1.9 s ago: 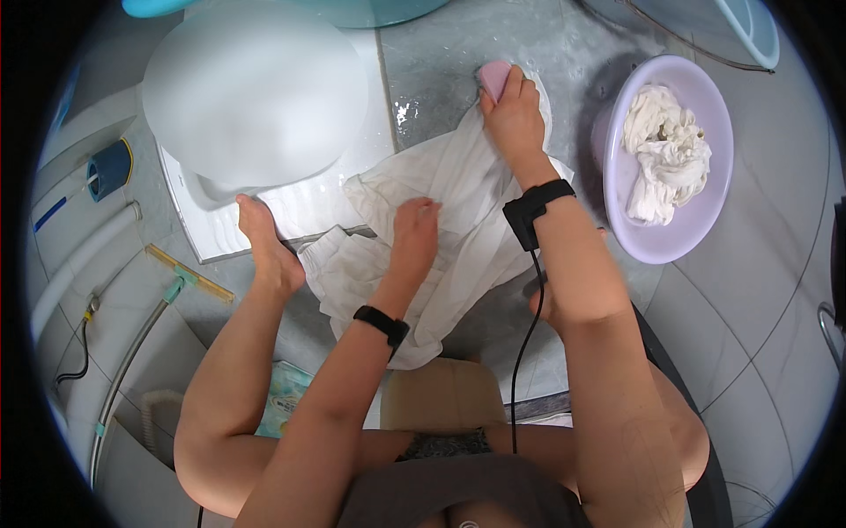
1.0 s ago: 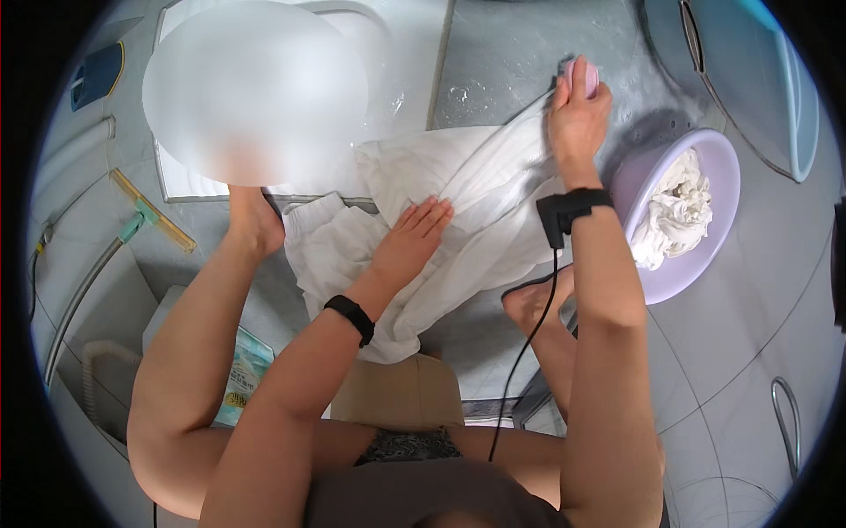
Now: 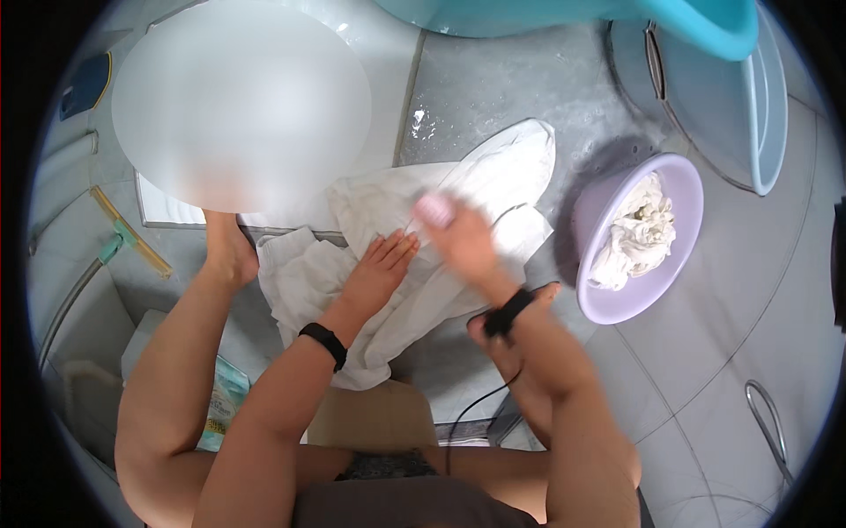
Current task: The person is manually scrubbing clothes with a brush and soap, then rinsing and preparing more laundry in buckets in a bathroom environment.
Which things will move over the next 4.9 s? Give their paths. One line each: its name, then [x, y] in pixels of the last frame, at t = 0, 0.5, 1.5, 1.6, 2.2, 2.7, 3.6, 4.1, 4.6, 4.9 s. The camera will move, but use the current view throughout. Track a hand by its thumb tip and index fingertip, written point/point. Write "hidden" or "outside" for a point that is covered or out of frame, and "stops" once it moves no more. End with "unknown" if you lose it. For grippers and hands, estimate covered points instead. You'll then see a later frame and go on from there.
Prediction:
white garment: [416, 257] [429, 254] [428, 251] [428, 250] [418, 259] [427, 244] [428, 238] [435, 237] [427, 254] [434, 254]
pink scrub brush: [436, 211] [571, 113] [419, 221] [556, 116] [438, 191] [486, 166] [549, 118] [570, 133] [464, 239] [468, 237]
right hand: [469, 170]/[496, 164] [543, 117]/[571, 120] [447, 186]/[476, 171] [512, 130]/[536, 135] [458, 169]/[491, 162] [478, 173]/[495, 152] [527, 126]/[551, 117] [555, 137]/[584, 132] [488, 253]/[470, 230] [489, 249]/[474, 225]

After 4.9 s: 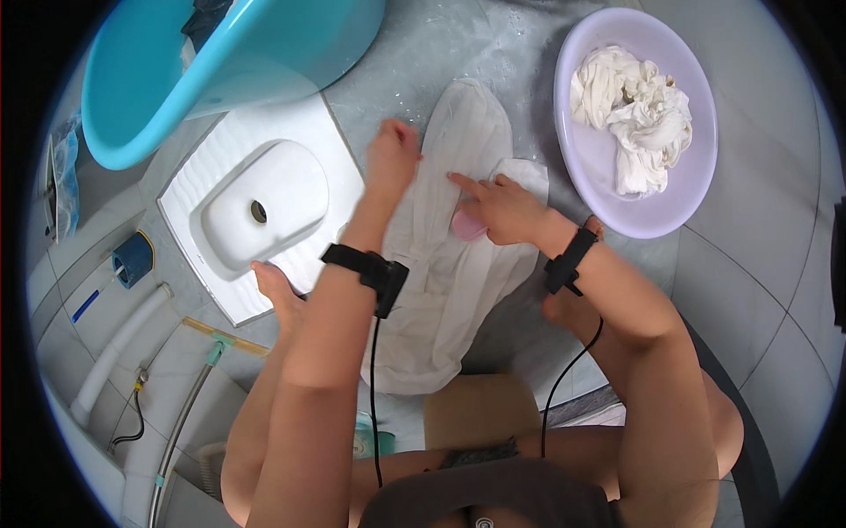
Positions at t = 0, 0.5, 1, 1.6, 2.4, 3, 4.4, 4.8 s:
white garment: [443, 251] [440, 249] [423, 242] [432, 233] [399, 249] [387, 281] [419, 230] [411, 230]
pink scrub brush: [469, 220] [472, 221] [452, 192] [581, 215] [475, 91] [455, 247] [456, 97] [429, 190]
left hand: [423, 135]/[411, 138] [394, 181]/[389, 181] [354, 134]/[358, 132] [381, 72]/[388, 80] [437, 255]/[420, 239] [282, 252]/[275, 253] [443, 259]/[440, 232] [442, 257]/[441, 236]
right hand: [495, 220]/[469, 207] [496, 224]/[469, 209] [482, 202]/[452, 185] [598, 229]/[542, 172] [487, 121]/[446, 78] [462, 283]/[452, 245] [443, 108]/[453, 67] [432, 172]/[421, 148]

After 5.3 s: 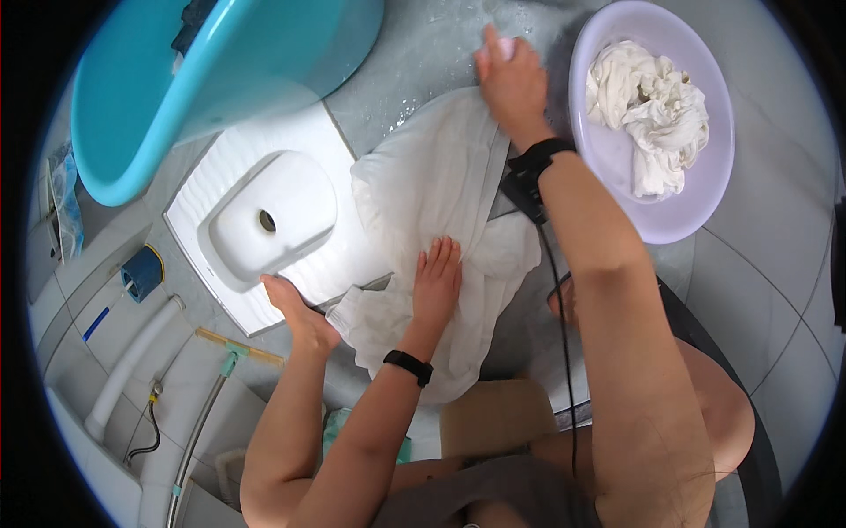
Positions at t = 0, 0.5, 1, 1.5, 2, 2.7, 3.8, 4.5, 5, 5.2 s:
white garment: [443, 231] [427, 236] [430, 251] [434, 240] [431, 259] [440, 244] [448, 239] [444, 249] stops
pink scrub brush: [502, 51] [435, 190] [418, 198] [445, 90] [411, 178] [448, 89] [478, 63] [454, 114] [479, 208] [482, 214]
left hand: [455, 266]/[452, 244] [448, 263]/[445, 250] [409, 244]/[420, 250] [418, 249]/[427, 249] [424, 250]/[428, 245] [431, 252]/[432, 244] [434, 251]/[435, 244] [433, 254]/[433, 246] [453, 161]/[430, 146] [425, 144]/[410, 143]
right hand: [467, 84]/[470, 59] [443, 140]/[442, 114] [435, 172]/[429, 148] [433, 126]/[425, 95] [416, 158]/[418, 128] [421, 122]/[427, 100] [439, 100]/[469, 80] [437, 140]/[438, 112] [474, 218]/[479, 179] [483, 231]/[485, 197]

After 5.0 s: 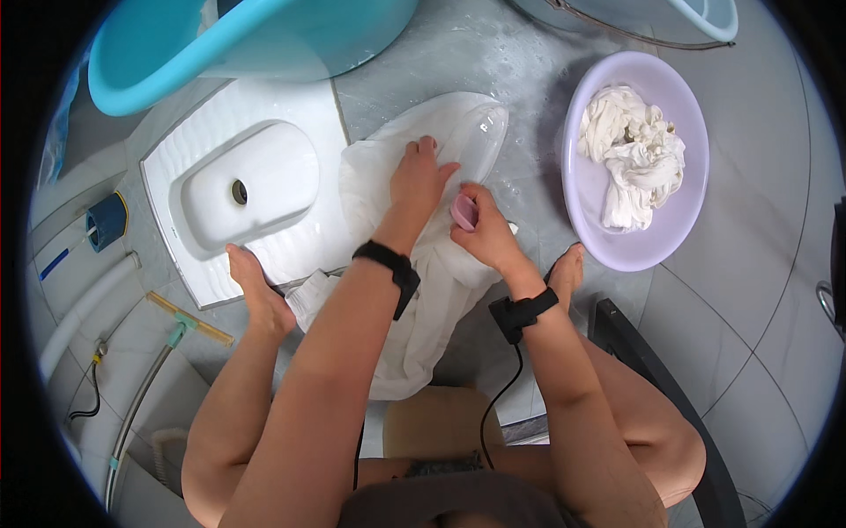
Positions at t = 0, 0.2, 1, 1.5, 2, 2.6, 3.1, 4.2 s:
white garment: [430, 244] [427, 244] [413, 227] [402, 253] [413, 268] [418, 254] [412, 273] [417, 280]
pink scrub brush: [465, 213] [466, 219] [484, 130] [482, 91] [385, 207] [490, 80] [388, 221] [386, 210]
left hand: [450, 163]/[431, 145] [430, 140]/[416, 136] [417, 254]/[420, 237] [377, 234]/[381, 222] [400, 236]/[406, 233] [404, 239]/[403, 237] [406, 241]/[406, 235] [411, 246]/[410, 241]
right hand: [460, 221]/[471, 185] [465, 235]/[472, 204] [484, 143]/[486, 125] [454, 108]/[477, 72] [405, 186]/[399, 168] [479, 94]/[487, 74] [407, 168]/[421, 147] [402, 158]/[425, 145]

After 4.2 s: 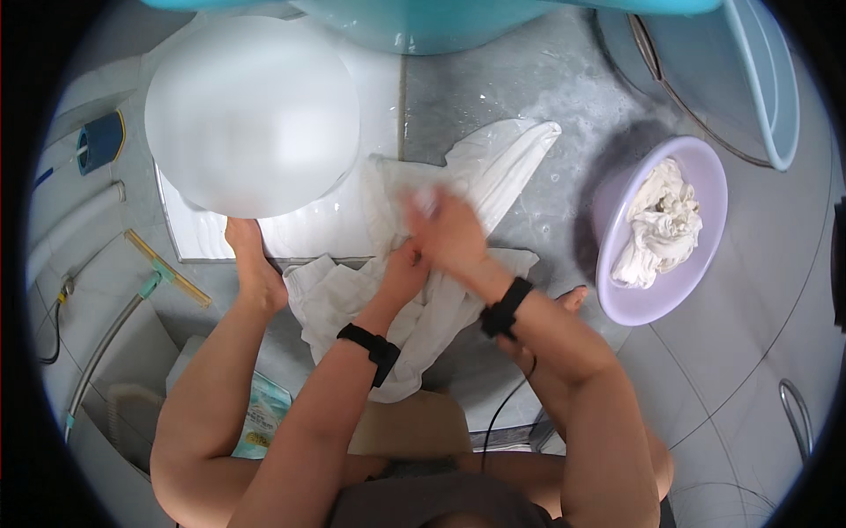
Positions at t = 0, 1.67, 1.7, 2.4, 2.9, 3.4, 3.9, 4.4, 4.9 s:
white garment: [436, 284] [454, 265] [456, 265] [422, 261] [439, 294] [439, 270] [441, 445] outside [423, 527]
pink scrub brush: [424, 203] [569, 123] [610, 109] [525, 184] [561, 263] [578, 303] [583, 316] stops
left hand: [440, 248]/[437, 241] [449, 250]/[448, 242] [451, 249]/[449, 242] [480, 233]/[477, 223] [433, 177]/[431, 169] [432, 216]/[428, 204] [443, 425]/[456, 407] outside outside
right hand: [462, 157]/[486, 150] [507, 161]/[529, 159] [534, 130]/[552, 137] [530, 193]/[556, 151] [545, 265]/[583, 248] [547, 264]/[573, 234] [464, 435]/[463, 359] outside outside

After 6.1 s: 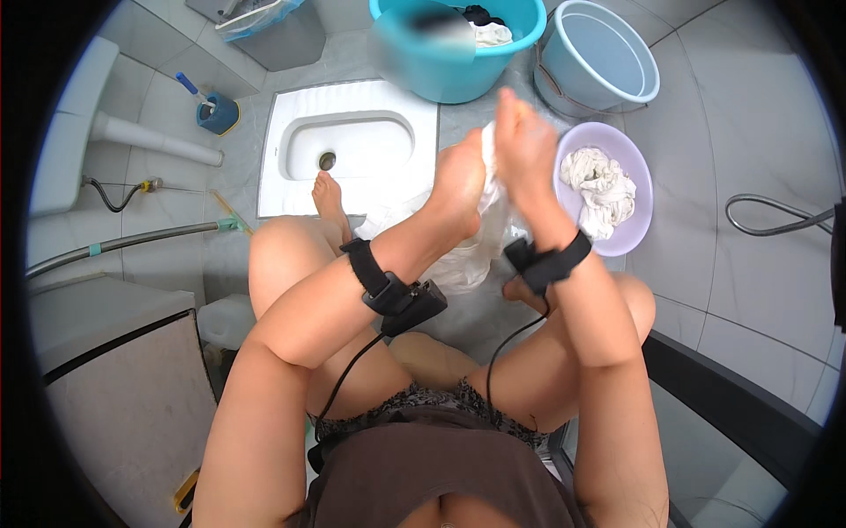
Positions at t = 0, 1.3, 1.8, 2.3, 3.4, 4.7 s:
white garment: [469, 244] [463, 249] [455, 254] [468, 241] [490, 202] [497, 213]
left hand: [476, 128]/[497, 138] [468, 134]/[490, 148] [470, 137]/[494, 142] [469, 137]/[490, 146] [504, 134]/[524, 165] [520, 197]/[528, 193]
right hand: [487, 98]/[490, 125] [491, 105]/[491, 125] [483, 109]/[483, 134] [482, 109]/[489, 137] [531, 100]/[514, 121] [526, 99]/[525, 126]

